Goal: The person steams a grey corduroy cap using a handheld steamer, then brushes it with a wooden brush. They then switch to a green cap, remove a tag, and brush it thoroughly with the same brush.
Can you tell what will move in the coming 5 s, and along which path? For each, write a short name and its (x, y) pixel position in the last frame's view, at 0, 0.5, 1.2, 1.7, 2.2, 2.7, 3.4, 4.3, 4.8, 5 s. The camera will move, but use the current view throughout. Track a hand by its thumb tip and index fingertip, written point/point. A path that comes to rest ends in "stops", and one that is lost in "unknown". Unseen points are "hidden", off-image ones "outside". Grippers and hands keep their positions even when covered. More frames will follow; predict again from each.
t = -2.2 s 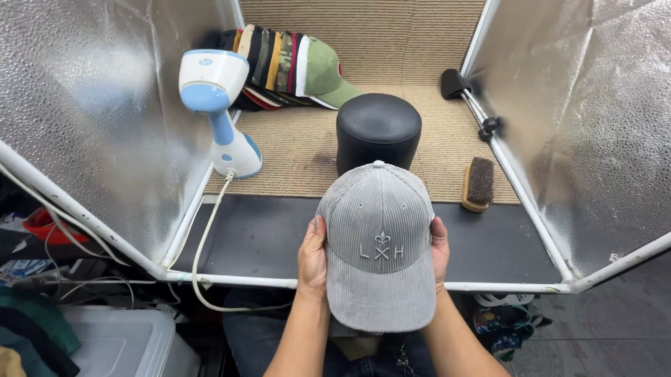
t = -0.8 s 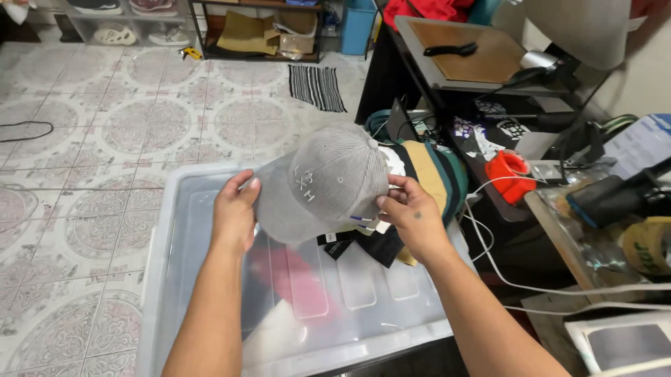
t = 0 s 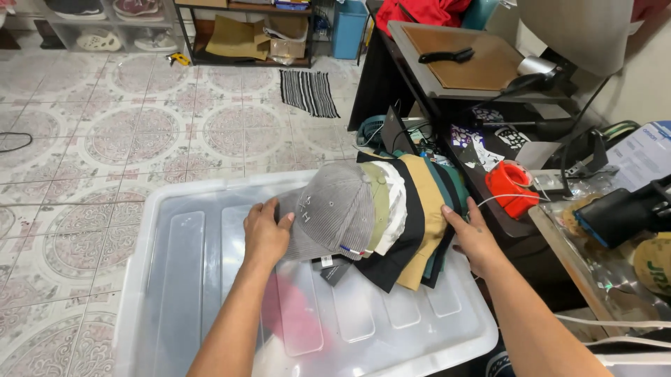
grey corduroy cap: (325, 212) (340, 205) (316, 301) hidden hidden hidden hidden hidden hidden hidden
left hand: (289, 214)/(273, 202) (302, 202)/(285, 194) outside outside outside unknown
right hand: (442, 206)/(470, 201) (441, 203)/(459, 198) outside outside outside outside unknown

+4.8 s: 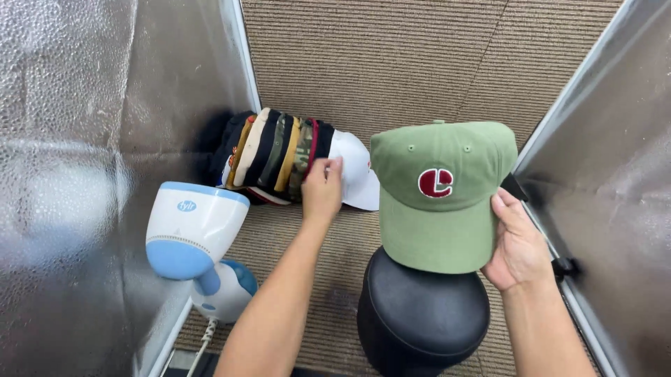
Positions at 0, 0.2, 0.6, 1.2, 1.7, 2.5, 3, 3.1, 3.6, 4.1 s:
green cap with red logo: (439, 193) (433, 201) (462, 311) (424, 305) outside outside outside outside outside outside
left hand: (339, 162)/(338, 168) (369, 182)/(374, 184) (385, 272)/(385, 259) (364, 299)/(366, 300) outside outside outside outside outside outside
right hand: (490, 200)/(480, 185) (487, 211)/(481, 200) (523, 220)/(493, 201) (465, 237)/(441, 214) (473, 307)/(465, 278) (456, 352)/(440, 326) (453, 352)/(435, 334) (453, 360)/(434, 344) outside outside

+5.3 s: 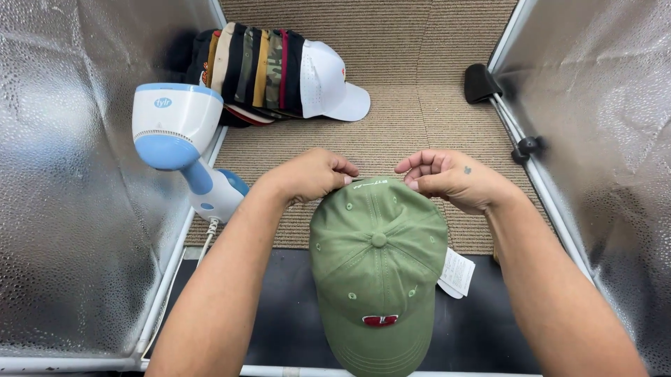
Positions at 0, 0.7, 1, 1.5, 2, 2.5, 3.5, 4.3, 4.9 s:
green cap with red logo: (377, 274) (379, 271) (379, 272) (376, 276) (376, 279) (378, 278) (379, 282) (383, 313) (381, 307)
left hand: (349, 179)/(358, 177) (353, 191)/(359, 194) (355, 194)/(362, 193) (355, 176)/(359, 177) (346, 180)/(351, 185) (340, 185)/(340, 202) (344, 184)/(349, 201) (313, 285)/(302, 260) (332, 327)/(332, 317)
right hand: (410, 191)/(397, 171) (401, 199)/(401, 186) (399, 198)/(400, 189) (399, 192)/(392, 191) (430, 256)/(418, 236) (429, 195)/(434, 192) (428, 230)/(431, 213) (459, 268)/(439, 254) (438, 271)/(448, 250)

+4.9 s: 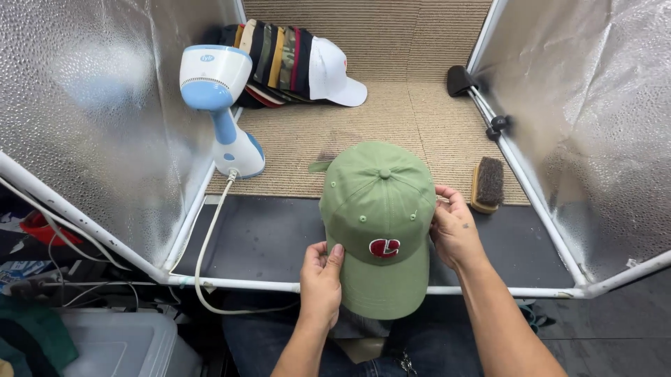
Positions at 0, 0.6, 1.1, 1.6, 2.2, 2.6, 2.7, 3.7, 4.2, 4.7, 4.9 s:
wooden bristle brush: (488, 184) (488, 184) (475, 160) (379, 161) (383, 142) (370, 145) (367, 150) (372, 155) (408, 151) stops
left hand: (337, 247)/(336, 244) (330, 246)/(328, 240) (408, 251)/(382, 217) (415, 236)/(394, 203) (416, 231)/(387, 205) (418, 237)/(388, 208) (418, 240)/(389, 210) (415, 245)/(386, 218) (416, 245)/(387, 212) stops
right hand: (425, 200)/(433, 189) (460, 175)/(469, 169) (481, 143)/(497, 127) (386, 187)/(378, 156) (387, 133)/(379, 133) (384, 147)/(374, 136) (375, 155)/(366, 145) (384, 152)/(370, 144) (416, 147)/(406, 136) (418, 149)/(406, 140) (417, 150)/(406, 134)

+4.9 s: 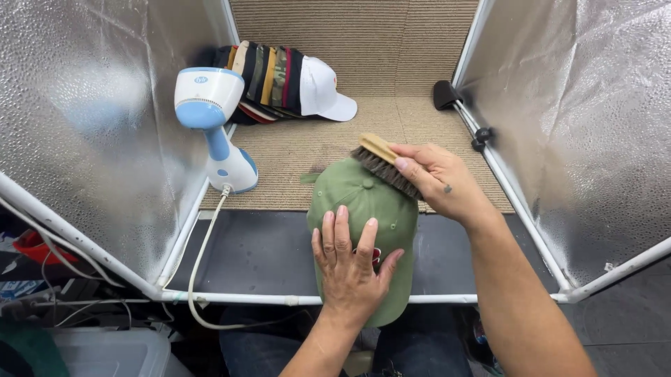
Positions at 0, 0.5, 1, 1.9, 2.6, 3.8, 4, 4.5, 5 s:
wooden bristle brush: (389, 165) (361, 167) (373, 145) (425, 219) (407, 167) (425, 233) (418, 212) (415, 185) (412, 177)
left hand: (401, 250)/(373, 222) (401, 252)/(372, 224) (400, 253)/(373, 223) (399, 255)/(372, 221) (394, 255)/(357, 217) (393, 256)/(353, 226) stops
right hand: (399, 163)/(389, 147) (375, 175)/(366, 161) (386, 140)/(380, 131) (431, 212)/(419, 204) (415, 182)/(418, 159) (436, 229)/(431, 222) (431, 227)/(430, 200) (429, 182)/(420, 185) (417, 173)/(419, 169)

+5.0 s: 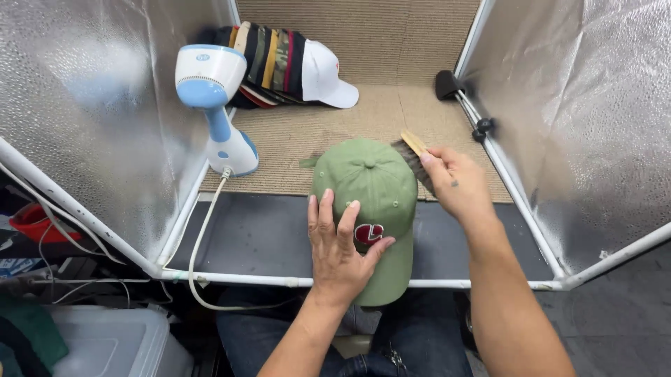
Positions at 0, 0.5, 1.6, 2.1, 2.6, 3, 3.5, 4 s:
wooden bristle brush: (416, 161) (423, 178) (382, 151) (335, 122) (302, 175) (317, 159) (301, 203) (333, 174)
left hand: (393, 239)/(356, 202) (393, 240)/(357, 206) (422, 184)/(348, 130) (344, 134)/(339, 124) (319, 165)/(295, 181) (316, 156)/(309, 141) (306, 203)/(298, 200) (342, 196)/(331, 164)
right hand: (421, 157)/(423, 154) (402, 165)/(418, 170) (374, 196)/(406, 162) (347, 246)/(355, 210) (347, 240)/(356, 212) (348, 241)/(356, 212) (347, 237)/(358, 209) (351, 246)/(360, 219)

